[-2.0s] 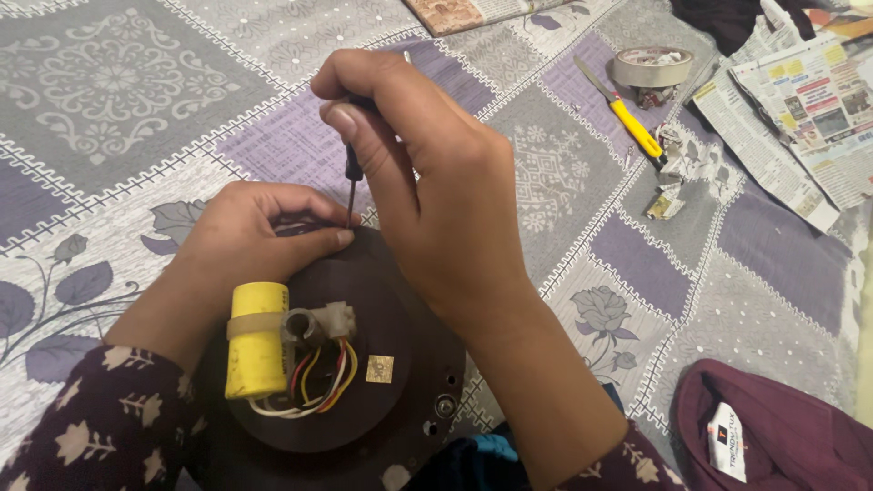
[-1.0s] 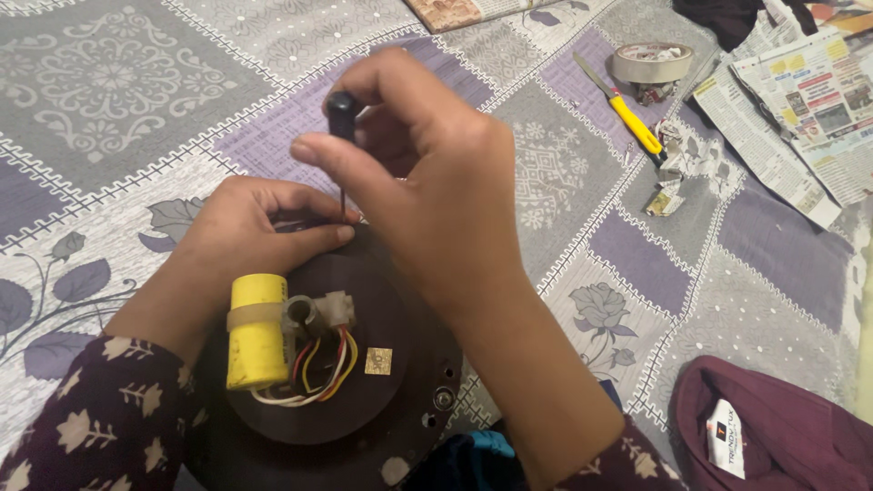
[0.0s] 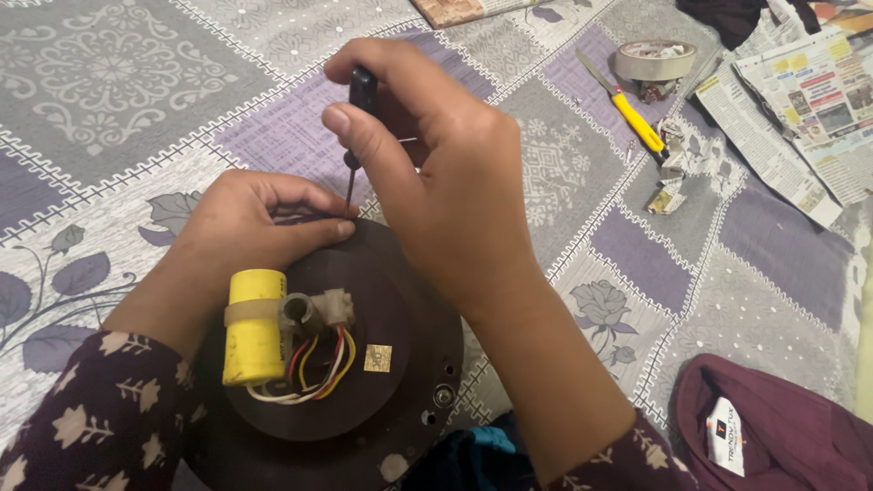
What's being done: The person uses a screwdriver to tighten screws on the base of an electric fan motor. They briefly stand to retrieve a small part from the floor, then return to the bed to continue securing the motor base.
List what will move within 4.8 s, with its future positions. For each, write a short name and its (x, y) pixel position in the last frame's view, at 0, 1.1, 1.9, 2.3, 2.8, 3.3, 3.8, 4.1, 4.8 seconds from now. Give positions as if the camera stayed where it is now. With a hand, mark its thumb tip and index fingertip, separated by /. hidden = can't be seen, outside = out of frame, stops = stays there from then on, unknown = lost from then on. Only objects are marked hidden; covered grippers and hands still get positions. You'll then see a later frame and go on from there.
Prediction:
black-handled screwdriver: (356, 139) (366, 142) (359, 151) (333, 139) (344, 146) (347, 142) (364, 142) stops
left hand: (344, 232)/(350, 219) (349, 233)/(352, 220) (347, 236)/(349, 225) (344, 234)/(351, 217) (339, 234)/(347, 219) (332, 232)/(345, 214) (322, 230)/(337, 212) (311, 224)/(333, 211) (333, 231)/(340, 214)
right hand: (332, 110)/(338, 67) (322, 125)/(369, 113) (310, 141)/(374, 120) (329, 110)/(324, 72) (311, 136)/(321, 99) (316, 126)/(328, 96) (341, 123)/(352, 98) (355, 116)/(362, 97) (327, 111)/(390, 124)

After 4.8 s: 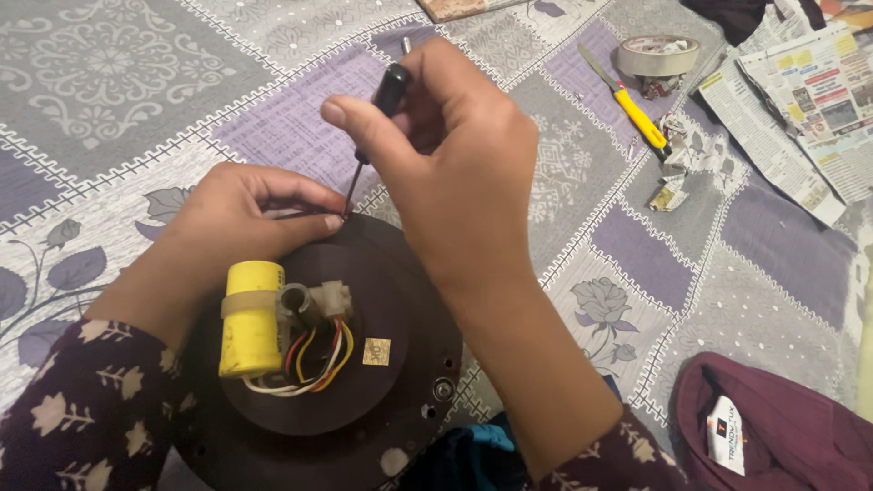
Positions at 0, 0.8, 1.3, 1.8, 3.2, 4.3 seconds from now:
black-handled screwdriver: (372, 136) (327, 138) (332, 135) (402, 102) (403, 152) (390, 148)
right hand: (329, 104)/(392, 118) (333, 101)/(296, 76) (302, 119)/(342, 109) (395, 25)/(402, 50) (401, 89)/(417, 107) (370, 90)/(394, 105)

